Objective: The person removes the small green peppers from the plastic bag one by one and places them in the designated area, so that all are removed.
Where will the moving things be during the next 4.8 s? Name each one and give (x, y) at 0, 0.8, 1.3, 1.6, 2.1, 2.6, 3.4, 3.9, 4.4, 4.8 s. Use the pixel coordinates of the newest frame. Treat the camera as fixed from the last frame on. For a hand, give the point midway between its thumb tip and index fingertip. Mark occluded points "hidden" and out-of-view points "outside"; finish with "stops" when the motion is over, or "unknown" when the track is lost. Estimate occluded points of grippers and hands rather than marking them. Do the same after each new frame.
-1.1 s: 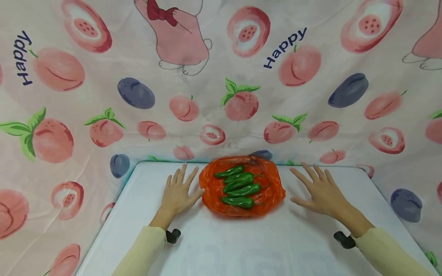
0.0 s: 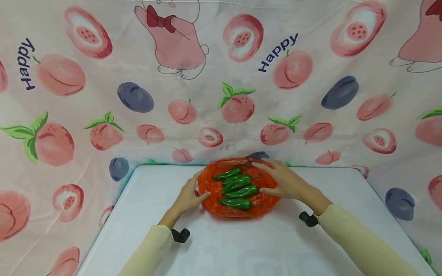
small green pepper: (238, 184) (237, 185) (236, 184) (236, 184) (235, 185) (235, 184) (236, 176) (238, 172) (241, 171) (247, 168)
right hand: (258, 178) (239, 181) (237, 183) (236, 184) (236, 185) (236, 185) (237, 177) (239, 174) (244, 173) (249, 171)

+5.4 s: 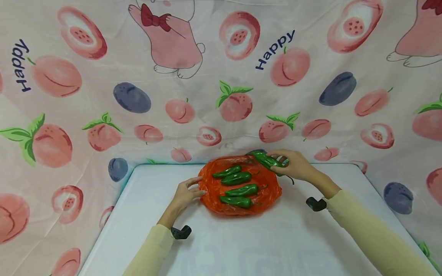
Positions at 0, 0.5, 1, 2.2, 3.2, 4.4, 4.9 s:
small green pepper: (268, 161) (283, 162) (291, 169) (291, 177) (291, 181) (291, 182) (292, 186)
right hand: (270, 164) (284, 162) (293, 166) (291, 174) (290, 177) stops

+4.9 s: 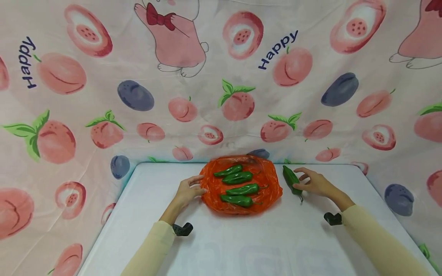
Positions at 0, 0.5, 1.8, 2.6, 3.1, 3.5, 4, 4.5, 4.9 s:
right hand: (294, 179) (295, 177) (285, 168) (267, 169) (257, 170) (250, 173) (244, 177) (242, 184) (242, 188)

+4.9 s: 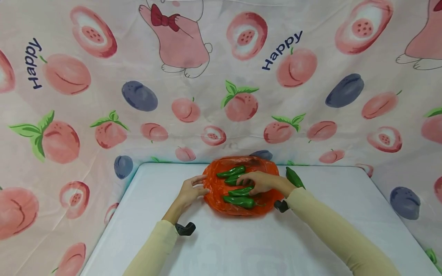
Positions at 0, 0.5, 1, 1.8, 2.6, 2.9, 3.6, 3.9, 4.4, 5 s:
small green pepper: (243, 192) (243, 192) (243, 192) (242, 190) (236, 180) (234, 177) (232, 173) (233, 173) (238, 169) (255, 165)
right hand: (244, 190) (244, 192) (245, 193) (243, 191) (236, 181) (233, 177) (232, 173) (233, 172) (237, 170) (255, 165)

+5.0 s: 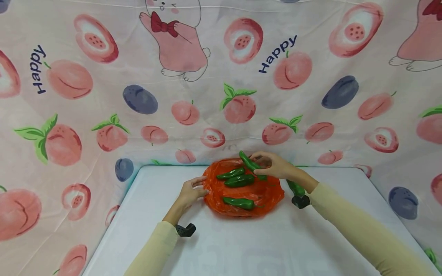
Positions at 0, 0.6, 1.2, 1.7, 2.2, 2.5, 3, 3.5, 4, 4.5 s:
small green pepper: (253, 166) (275, 166) (295, 169) (305, 173) (309, 178) (309, 180) (309, 183) stops
right hand: (253, 166) (274, 166) (295, 169) (303, 171) (307, 176) (307, 177) (306, 180) stops

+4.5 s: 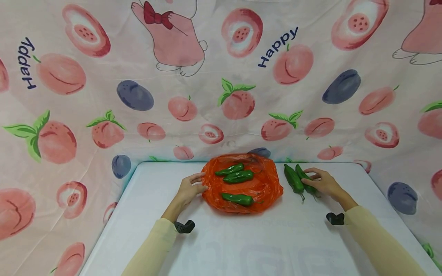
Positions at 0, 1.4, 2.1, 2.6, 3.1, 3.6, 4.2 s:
right hand: (303, 176) (311, 171) (313, 160) (307, 157) (294, 154) (281, 154) (265, 159)

